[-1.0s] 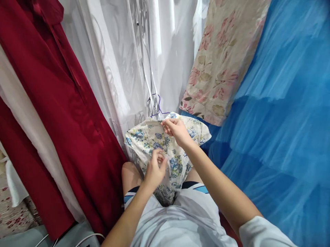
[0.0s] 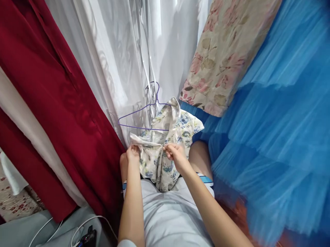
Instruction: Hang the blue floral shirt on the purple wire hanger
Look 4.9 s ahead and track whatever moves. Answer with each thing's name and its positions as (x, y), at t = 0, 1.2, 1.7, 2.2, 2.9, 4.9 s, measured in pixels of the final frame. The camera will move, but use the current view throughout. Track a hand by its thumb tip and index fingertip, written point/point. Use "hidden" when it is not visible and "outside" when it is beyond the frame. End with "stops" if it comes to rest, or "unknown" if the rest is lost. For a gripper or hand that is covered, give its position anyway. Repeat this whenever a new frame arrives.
blue floral shirt: (166, 151) (171, 173) (187, 195) (164, 155) (160, 153) hidden
purple wire hanger: (154, 115) (154, 115) (154, 115) (154, 115) (163, 113) hidden
left hand: (134, 140)/(135, 147) (169, 152)/(172, 145) (171, 224)/(167, 204) (127, 141)/(126, 141) (143, 113)/(140, 119) unknown
right hand: (166, 146)/(164, 150) (177, 143)/(167, 156) (198, 192)/(198, 190) (184, 131)/(181, 130) (184, 125)/(187, 113) (189, 218)/(165, 174)

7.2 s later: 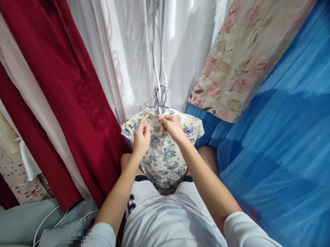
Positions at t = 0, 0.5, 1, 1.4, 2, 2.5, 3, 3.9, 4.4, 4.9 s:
blue floral shirt: (163, 150) (162, 147) (170, 162) (169, 177) (192, 151) (169, 152) (166, 145) (148, 165) (128, 186) (166, 143)
purple wire hanger: (161, 110) (161, 110) (161, 110) (161, 110) (161, 110) (161, 110) (159, 113) (151, 126) (142, 145) (171, 107)
left hand: (152, 129)/(151, 121) (129, 108)/(132, 111) (146, 147)/(150, 149) (167, 149)/(170, 149) (170, 151)/(163, 159) (136, 147)/(131, 150) (129, 111)/(131, 110) unknown
right hand: (159, 118)/(157, 123) (156, 133)/(155, 139) (168, 150)/(169, 158) (171, 153)/(163, 162) (198, 115)/(197, 112) (175, 117)/(175, 117) (176, 114)/(177, 114) (167, 146)/(156, 146) (174, 152)/(176, 128) (190, 124)/(199, 104)

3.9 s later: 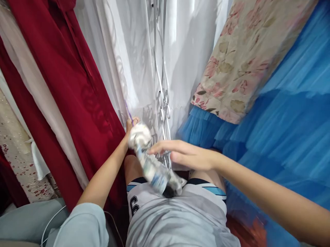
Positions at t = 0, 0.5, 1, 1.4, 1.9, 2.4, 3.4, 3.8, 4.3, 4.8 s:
blue floral shirt: (152, 165) (133, 185) (169, 143) (170, 150) (170, 147) (177, 145) (175, 149) (177, 147) (185, 148) (179, 173)
purple wire hanger: (156, 124) (145, 144) (173, 108) (172, 117) stops
right hand: (169, 146)/(159, 146) (177, 153)/(179, 128) (193, 124)/(201, 104) (197, 143)/(195, 133) (172, 154)/(174, 161) (175, 159)/(178, 168) (173, 120)/(176, 125) (170, 141)/(173, 146) (196, 147)/(196, 149) (183, 154)/(179, 158)

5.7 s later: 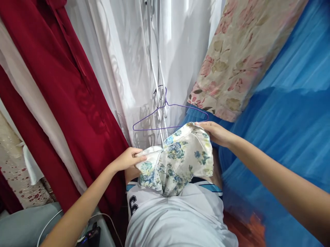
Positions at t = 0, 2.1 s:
blue floral shirt: (175, 161) (168, 147)
purple wire hanger: (168, 116) (165, 110)
left hand: (144, 157)/(139, 158) (128, 134)/(128, 130)
right hand: (194, 125)/(191, 133) (206, 117)/(195, 124)

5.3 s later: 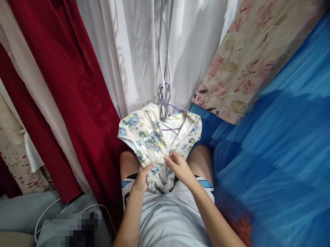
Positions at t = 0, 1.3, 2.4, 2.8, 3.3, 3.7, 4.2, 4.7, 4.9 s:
blue floral shirt: (159, 144) (161, 141) (163, 146) (162, 143) (173, 152) (170, 173) (198, 155) (169, 151) (171, 149)
left hand: (157, 162)/(153, 154) (167, 164)/(169, 161) (159, 110)/(159, 105) (120, 118)/(115, 118) (149, 140)/(146, 141) (173, 147)/(171, 138) (170, 161)/(167, 164) (136, 140)/(132, 144) (136, 136)/(136, 138)
right hand: (165, 158)/(169, 163) (165, 121)/(165, 124) (164, 120)/(165, 123) (166, 133)/(167, 136) (178, 151)/(181, 155) (171, 158)/(168, 159) (209, 121)/(211, 122) (178, 113)/(176, 116) (178, 113)/(176, 114)

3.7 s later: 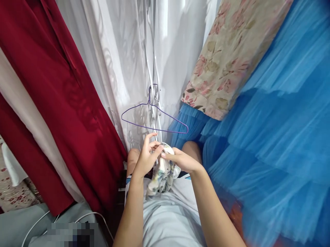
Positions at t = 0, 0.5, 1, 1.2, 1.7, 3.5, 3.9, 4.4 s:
blue floral shirt: (162, 172) (187, 152) (161, 150) (163, 148) (160, 145) (155, 141) (161, 144) (159, 143)
purple wire hanger: (153, 116) (153, 116) (153, 116) (153, 116) (150, 109) (161, 105) (162, 114) (162, 114)
left hand: (164, 146)/(162, 137) (162, 159)/(159, 163) (128, 142)/(124, 146) (129, 137)/(128, 139) (125, 110)/(124, 105) (137, 142)/(135, 138) (144, 152)/(142, 149) (149, 157)/(147, 154)
right hand: (162, 157)/(160, 158) (196, 118)/(198, 119) (167, 112)/(166, 115) (168, 112)/(165, 113) (175, 112)/(170, 113) (183, 123)/(183, 102) (181, 139)/(180, 129) (161, 155)/(161, 160)

